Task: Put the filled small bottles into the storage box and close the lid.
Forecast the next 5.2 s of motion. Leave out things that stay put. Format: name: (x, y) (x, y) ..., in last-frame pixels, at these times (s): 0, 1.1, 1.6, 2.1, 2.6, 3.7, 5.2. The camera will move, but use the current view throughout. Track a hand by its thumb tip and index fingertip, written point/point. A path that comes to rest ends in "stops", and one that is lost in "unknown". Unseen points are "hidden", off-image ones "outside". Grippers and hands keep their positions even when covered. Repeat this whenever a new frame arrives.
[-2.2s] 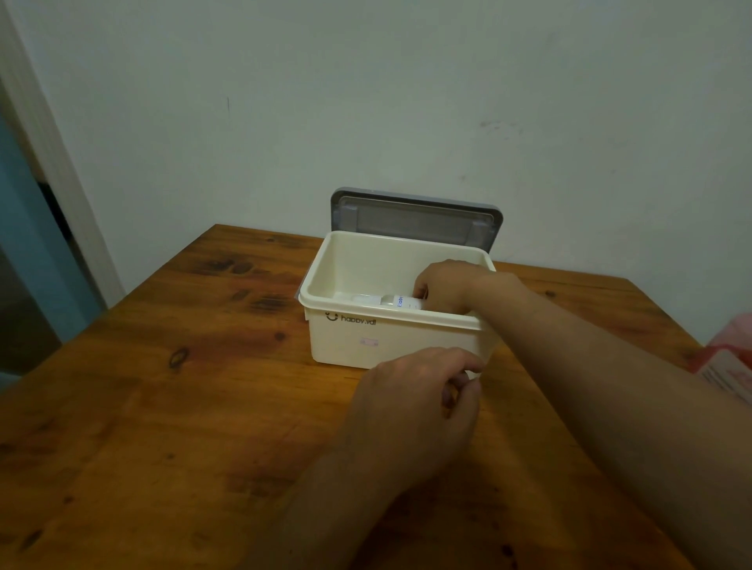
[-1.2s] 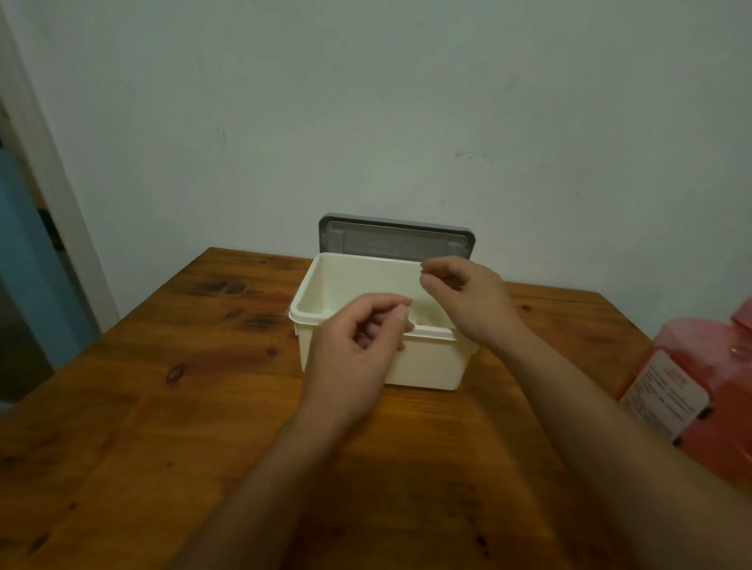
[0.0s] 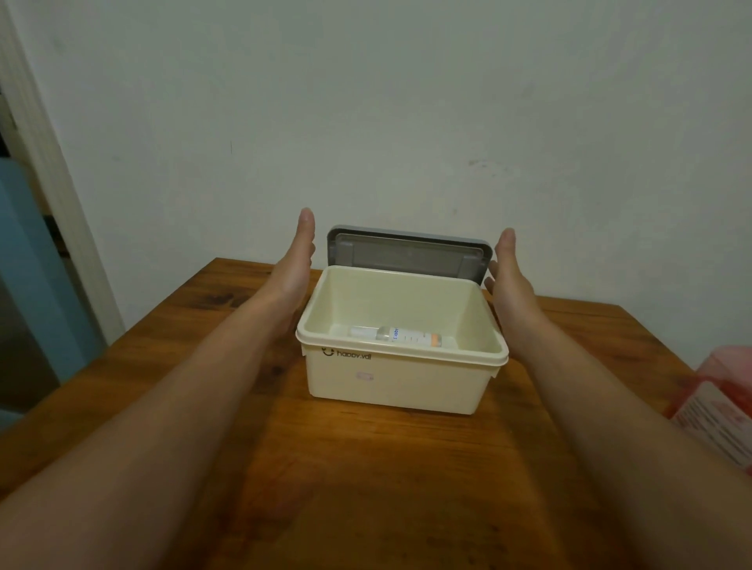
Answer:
gray box lid: (409, 253) (407, 257) (406, 278) (406, 293) (408, 305) stops
left hand: (307, 209)/(312, 228) (323, 228)/(328, 238) (319, 260)/(332, 253) (323, 294)/(315, 266) (324, 311)/(315, 276) (325, 290)/(322, 288) (296, 286)/(323, 300)
right hand: (508, 229)/(486, 244) (500, 247)/(471, 260) (504, 282)/(474, 298) (516, 304)/(495, 289) (528, 327)/(506, 301) (487, 308)/(469, 316) (516, 313)/(478, 318)

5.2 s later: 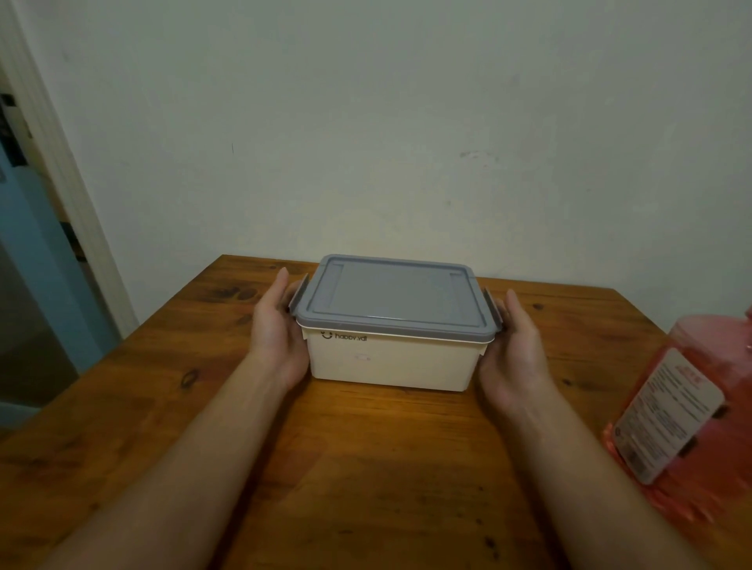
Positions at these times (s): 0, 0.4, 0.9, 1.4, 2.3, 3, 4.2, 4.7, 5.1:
cream plastic storage box: (394, 350) (394, 350) (394, 350) (394, 350) (397, 350) (398, 330) (397, 285) stops
gray box lid: (396, 294) (396, 295) (396, 294) (396, 294) (397, 295) (397, 280) (397, 246) stops
left hand: (296, 275)/(321, 288) (311, 269)/(338, 276) (302, 263)/(330, 268) (299, 262)/(322, 261) (326, 304)/(329, 302) (332, 289)/(335, 286) (342, 246)/(343, 255) (348, 237)/(346, 252) (346, 239)/(344, 253)
right hand: (502, 295)/(466, 301) (485, 278)/(464, 284) (463, 294)/(487, 276) (463, 295)/(482, 275) (460, 311)/(475, 318) (455, 300)/(462, 297) (442, 260)/(448, 263) (443, 256)/(445, 257) (443, 254)/(449, 259)

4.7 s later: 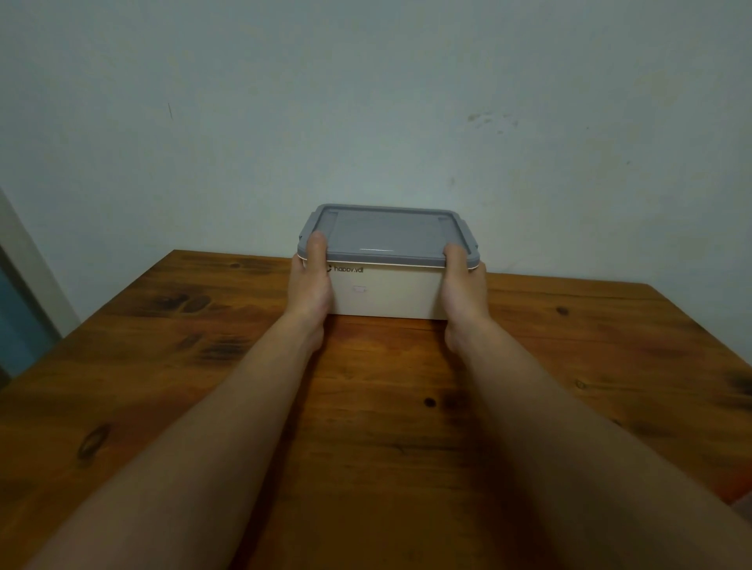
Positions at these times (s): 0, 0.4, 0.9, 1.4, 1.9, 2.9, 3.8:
left hand: (321, 229)/(323, 248) (319, 232)/(321, 248) (324, 223)/(326, 249) (281, 206)/(276, 213) (335, 235)/(355, 218) outside outside
right hand: (447, 251)/(448, 252) (447, 249)/(453, 254) (456, 236)/(465, 257) (480, 233)/(500, 251) (526, 239)/(547, 235) unknown

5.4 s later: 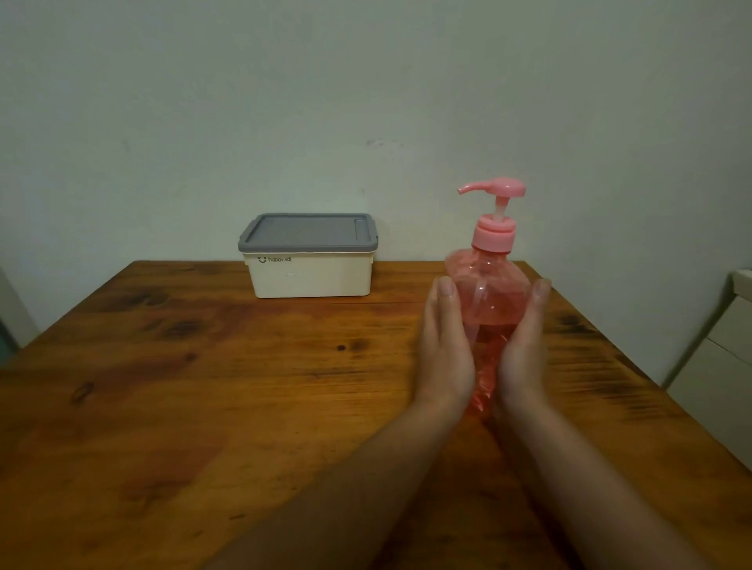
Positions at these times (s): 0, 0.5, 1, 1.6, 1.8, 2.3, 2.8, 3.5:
pink pump bottle: (486, 320) (442, 293) (422, 274) (413, 252) (411, 247) (412, 238) (404, 229) (403, 229)
left hand: (456, 283)/(449, 266) (403, 248)/(405, 244) (367, 257)/(375, 254) (351, 259)/(360, 261) (353, 258)/(363, 261) (355, 263)/(365, 263) (354, 263)/(370, 260) (357, 263)/(372, 261)

